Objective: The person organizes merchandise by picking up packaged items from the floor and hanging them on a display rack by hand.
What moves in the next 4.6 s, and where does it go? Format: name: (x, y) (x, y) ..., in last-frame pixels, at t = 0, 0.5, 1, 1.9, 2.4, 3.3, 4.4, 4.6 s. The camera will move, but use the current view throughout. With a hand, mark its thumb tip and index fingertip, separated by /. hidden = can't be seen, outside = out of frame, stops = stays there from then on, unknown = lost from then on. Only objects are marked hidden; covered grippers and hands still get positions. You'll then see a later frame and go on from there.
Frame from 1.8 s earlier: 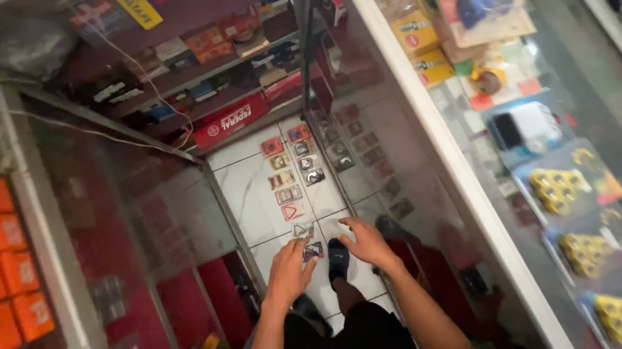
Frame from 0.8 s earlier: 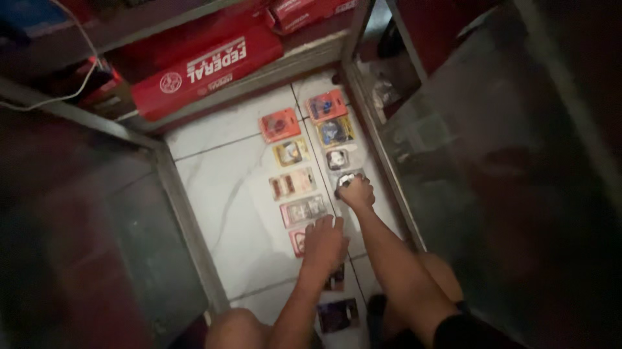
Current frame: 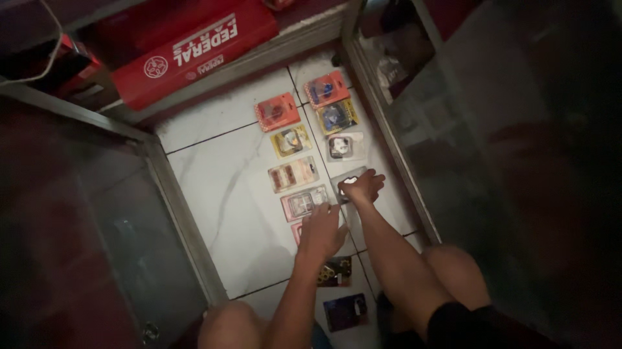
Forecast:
black blister pack with metal part: (351, 183) (316, 276) hidden hidden hidden hidden hidden hidden
left hand: (348, 227)/(337, 208) (316, 235)/(303, 220) outside/(229, 327) unknown
right hand: (339, 185)/(372, 174) (330, 199)/(348, 179) outside unknown

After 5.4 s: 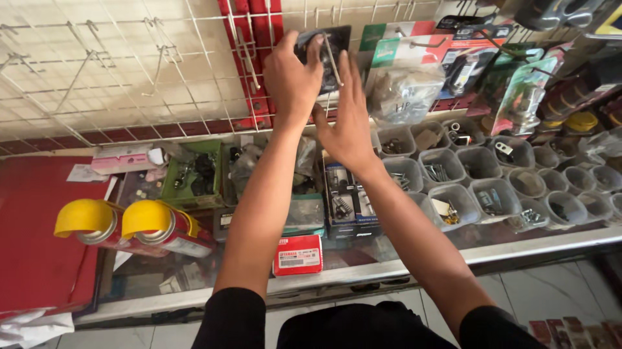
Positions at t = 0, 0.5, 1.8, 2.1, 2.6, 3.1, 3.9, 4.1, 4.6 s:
left hand: (320, 36)/(304, 44) (320, 43)/(307, 46) outside outside outside outside outside outside outside
right hand: (320, 110)/(347, 56) (317, 114)/(344, 55) outside outside outside outside outside outside outside

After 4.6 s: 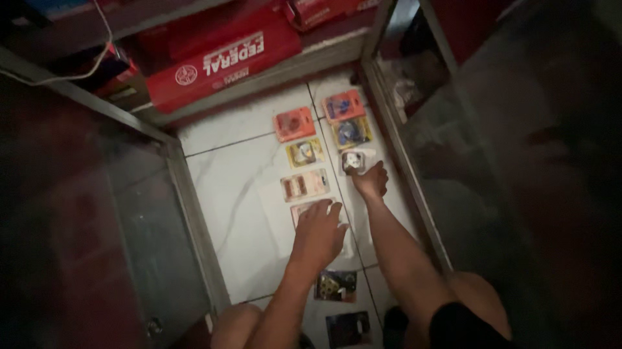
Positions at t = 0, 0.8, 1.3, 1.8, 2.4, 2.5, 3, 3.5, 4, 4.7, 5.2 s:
white blister pack with dark part: (358, 160) (356, 170) (357, 168) (339, 238) hidden hidden hidden hidden hidden hidden hidden
left hand: (346, 226)/(339, 204) (347, 237)/(341, 220) (348, 232)/(343, 214) (299, 257)/(294, 251) outside outside unknown
right hand: (347, 171)/(380, 162) (358, 173)/(384, 175) (366, 174)/(374, 171) (363, 202)/(365, 197) outside outside unknown

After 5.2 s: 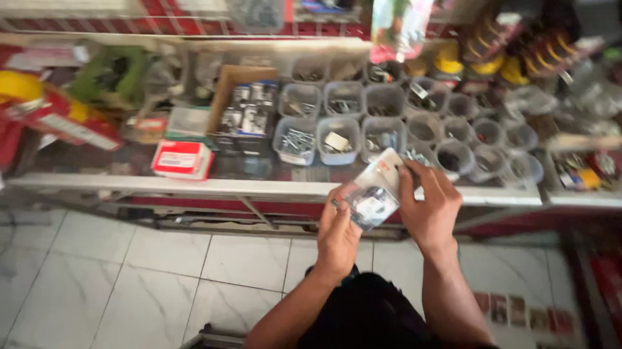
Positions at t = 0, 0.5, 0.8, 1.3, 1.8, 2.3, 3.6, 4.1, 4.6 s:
white blister pack with dark part: (374, 192) (358, 178) (336, 172) (289, 160) (158, 125) outside outside outside outside
left hand: (342, 203)/(350, 183) (337, 176)/(335, 174) (345, 163)/(337, 156) (277, 145)/(273, 140) (140, 107)/(138, 107) outside outside outside outside
right hand: (403, 169)/(407, 162) (379, 153)/(382, 144) (350, 157)/(353, 149) (288, 144)/(286, 140) (169, 114)/(169, 111) outside outside outside outside

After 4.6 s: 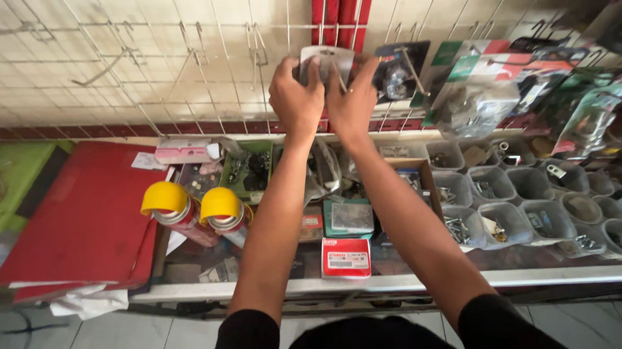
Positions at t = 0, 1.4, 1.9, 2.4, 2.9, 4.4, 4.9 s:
left hand: (315, 56)/(301, 63) outside outside outside outside outside outside
right hand: (333, 65)/(357, 54) outside outside outside outside outside outside

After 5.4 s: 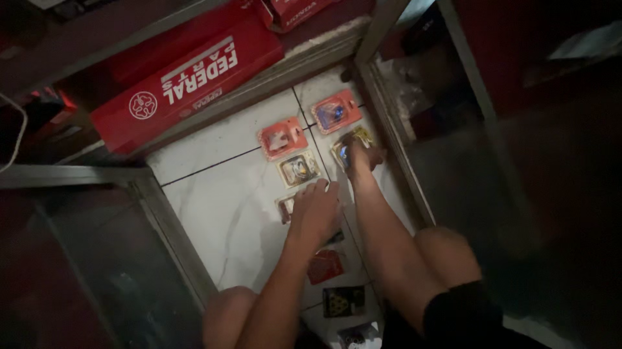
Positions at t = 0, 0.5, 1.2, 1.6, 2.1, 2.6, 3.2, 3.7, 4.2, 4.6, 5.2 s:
yellow blister pack with blue part: (352, 148) (339, 183) outside hidden hidden hidden hidden hidden hidden hidden outside
left hand: (342, 206)/(335, 190) (332, 228)/(307, 191) outside unknown
right hand: (347, 138)/(384, 153) (324, 183)/(361, 163) outside unknown

